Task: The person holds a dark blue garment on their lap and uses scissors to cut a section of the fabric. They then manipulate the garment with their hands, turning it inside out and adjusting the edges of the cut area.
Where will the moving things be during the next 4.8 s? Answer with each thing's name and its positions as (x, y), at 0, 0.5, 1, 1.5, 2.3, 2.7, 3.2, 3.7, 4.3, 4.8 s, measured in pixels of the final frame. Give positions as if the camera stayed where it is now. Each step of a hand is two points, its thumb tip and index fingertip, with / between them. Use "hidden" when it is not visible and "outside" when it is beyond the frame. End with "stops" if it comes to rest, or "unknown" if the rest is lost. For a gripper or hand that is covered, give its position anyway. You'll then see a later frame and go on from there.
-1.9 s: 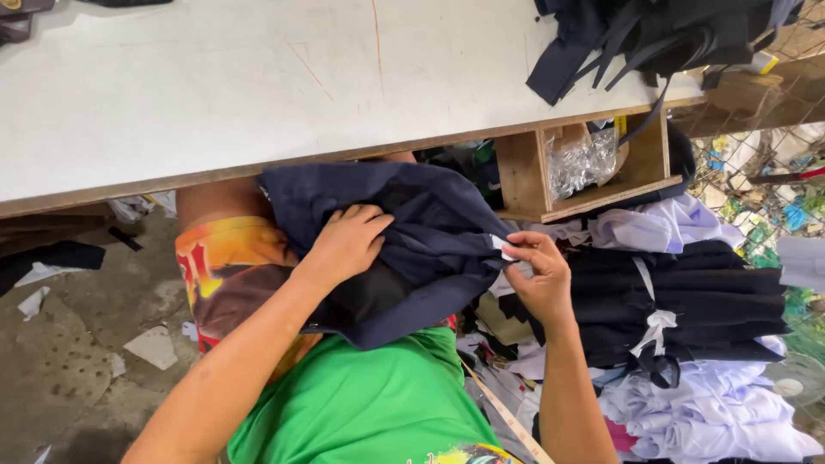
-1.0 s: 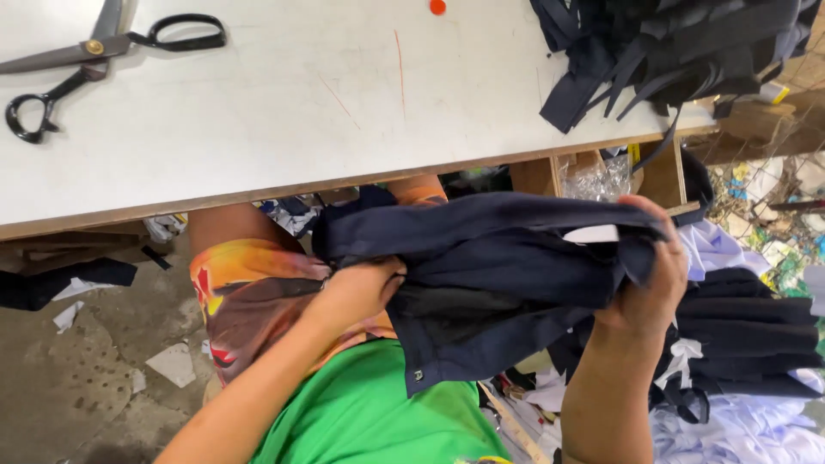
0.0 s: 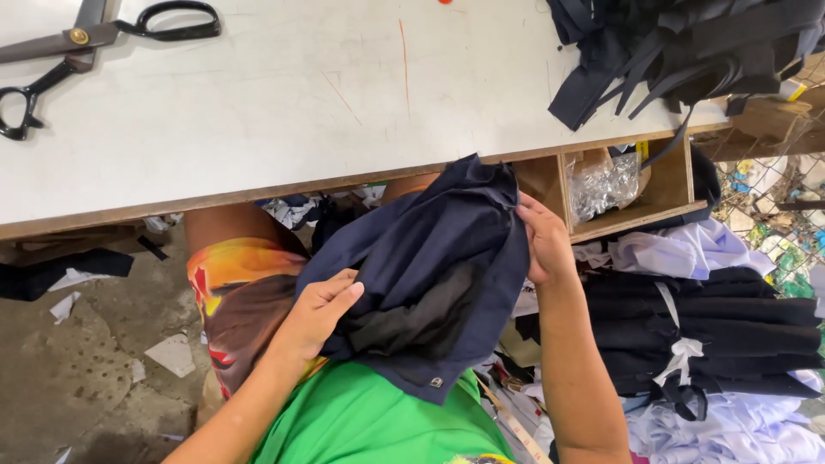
dark blue garment: (419, 277) (411, 274) (402, 273) (423, 261) (398, 258) (403, 257) (399, 148) outside (161, 132) (154, 151)
left hand: (362, 283)/(375, 294) (358, 284)/(372, 285) (379, 347)/(381, 349) (433, 278)/(440, 232) (382, 251)/(389, 257) (437, 335)/(437, 302) (262, 129)/(266, 131) outside (272, 205)/(283, 185) (266, 216)/(277, 193)
right hand: (518, 208)/(508, 191) (523, 220)/(544, 193) (493, 215)/(480, 212) (532, 236)/(524, 246) (486, 235)/(501, 180) (479, 338)/(504, 322) (740, 104)/(735, 77) outside (342, 194)/(320, 207) (344, 193)/(323, 178)

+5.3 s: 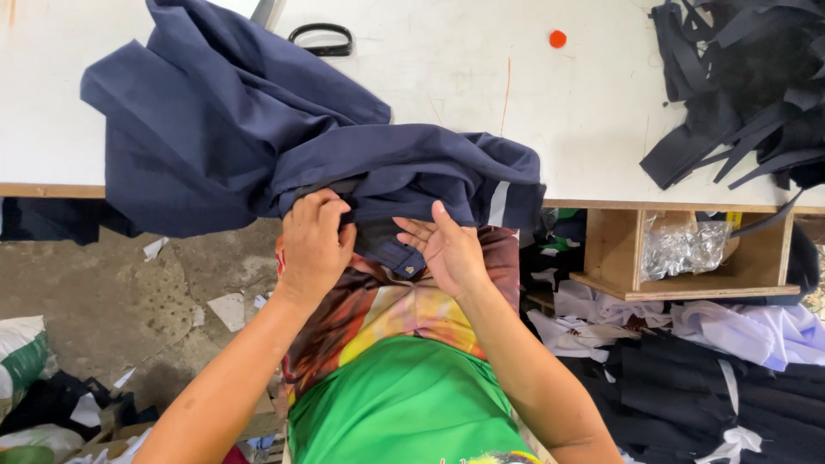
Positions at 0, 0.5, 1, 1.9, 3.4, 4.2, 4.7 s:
dark blue garment: (297, 155) (299, 156) (296, 151) (341, 233) (458, 248) (461, 244) (467, 244)
large black-handled scissors: (287, 35) (287, 35) (287, 35) (287, 35) (243, 64) (479, 301) (485, 304)
left hand: (344, 220)/(345, 206) (345, 222)/(356, 215) (341, 222)/(356, 218) (397, 356)/(397, 349) (268, 76)/(235, 58) (448, 322)/(469, 270) (453, 325)/(471, 272)
right hand: (436, 207)/(418, 211) (431, 212)/(416, 210) (434, 220)/(433, 212) (447, 267)/(435, 276) (542, 253)/(535, 244) (515, 234)/(509, 225) (513, 238)/(509, 233)

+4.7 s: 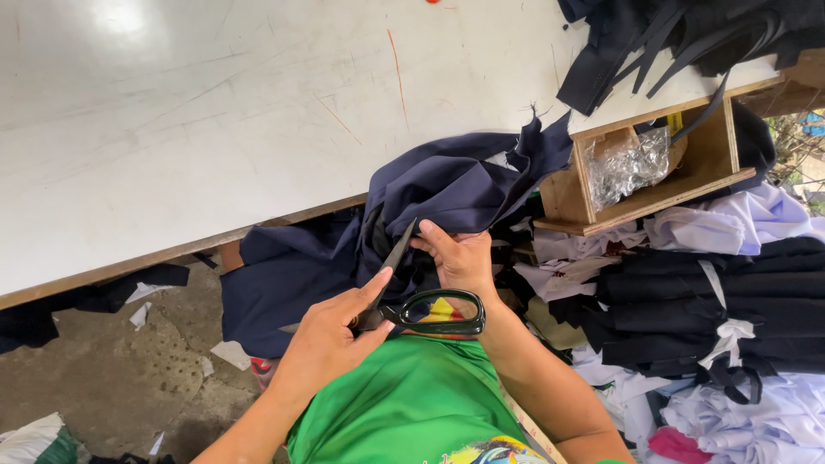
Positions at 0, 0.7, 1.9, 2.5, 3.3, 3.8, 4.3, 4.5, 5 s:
large black-handled scissors: (370, 316) (368, 316) (371, 313) (363, 304) (365, 314) (369, 315) (367, 310) (362, 301) (364, 301)
left hand: (387, 327)/(389, 269) (383, 327)/(385, 270) (389, 328)/(386, 272) (384, 319)/(378, 261) (384, 330)/(381, 270) (388, 331)/(384, 271) (386, 326)/(383, 269) (377, 316)/(370, 261) (380, 314)/(366, 254)

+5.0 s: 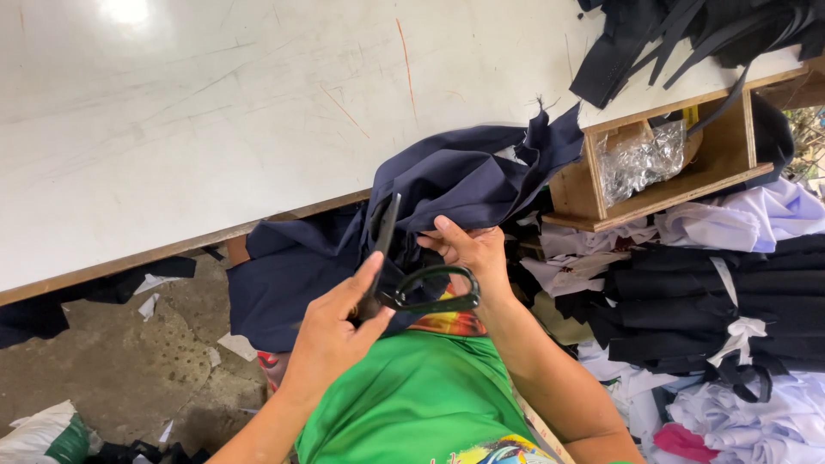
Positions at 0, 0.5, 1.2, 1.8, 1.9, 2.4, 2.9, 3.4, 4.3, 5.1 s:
dark blue garment: (380, 235) (382, 228) (383, 248) (383, 271) (384, 273) (383, 267) (373, 257) stops
large black-handled scissors: (373, 299) (395, 226) (354, 224) (372, 250) (372, 251) (360, 243) (366, 347) (372, 337) (376, 339) (375, 331)
left hand: (387, 311)/(374, 251) (412, 229)/(411, 214) (367, 230)/(372, 223) (391, 246)/(395, 229) (391, 244)/(395, 227) (377, 239)/(377, 219) (388, 356)/(388, 287) (395, 346)/(391, 281) (397, 348)/(393, 284) (394, 340)/(389, 277)
right hand: (438, 218)/(432, 220) (441, 223)/(436, 208) (409, 261)/(393, 213) (450, 236)/(431, 228) (439, 257)/(418, 233) (427, 234)/(411, 218) (435, 219)/(418, 203) (437, 228)/(421, 208) stops

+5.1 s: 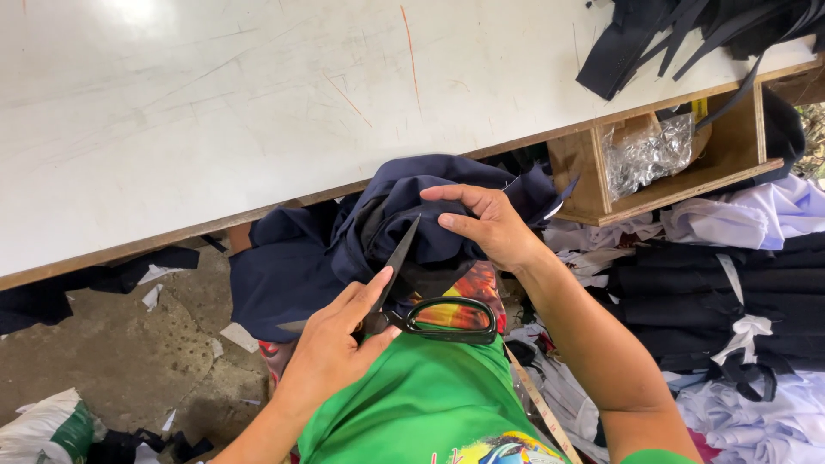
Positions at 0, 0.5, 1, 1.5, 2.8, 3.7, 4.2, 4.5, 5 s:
large black-handled scissors: (374, 320) (365, 317) (371, 329) (367, 317) (369, 335) stops
left hand: (393, 329)/(389, 266) (382, 327)/(372, 262) (392, 338)/(386, 276) (386, 329)/(377, 266) (391, 342)/(387, 279) (382, 338)/(377, 274) (388, 342)/(385, 279) stops

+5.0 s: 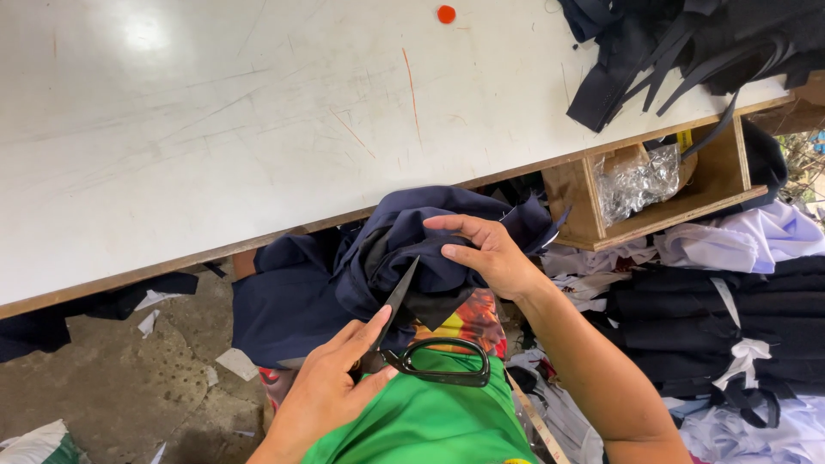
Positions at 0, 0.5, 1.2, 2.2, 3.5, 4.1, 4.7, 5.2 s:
large black-handled scissors: (373, 358) (372, 357) (373, 361) (270, 200) (216, 140) stops
left hand: (391, 368)/(388, 305) (391, 365)/(387, 302) (393, 367)/(389, 304) (290, 207)/(262, 162) (426, 311)/(425, 317) (438, 300)/(438, 293) (413, 291)/(417, 293) (424, 300)/(419, 306)
right hand: (444, 249)/(428, 225) (444, 252)/(429, 227) (447, 249)/(432, 224) (455, 267)/(445, 220) (464, 278)/(465, 256) (452, 296)/(451, 279) (456, 294)/(458, 281) (456, 299)/(459, 287)

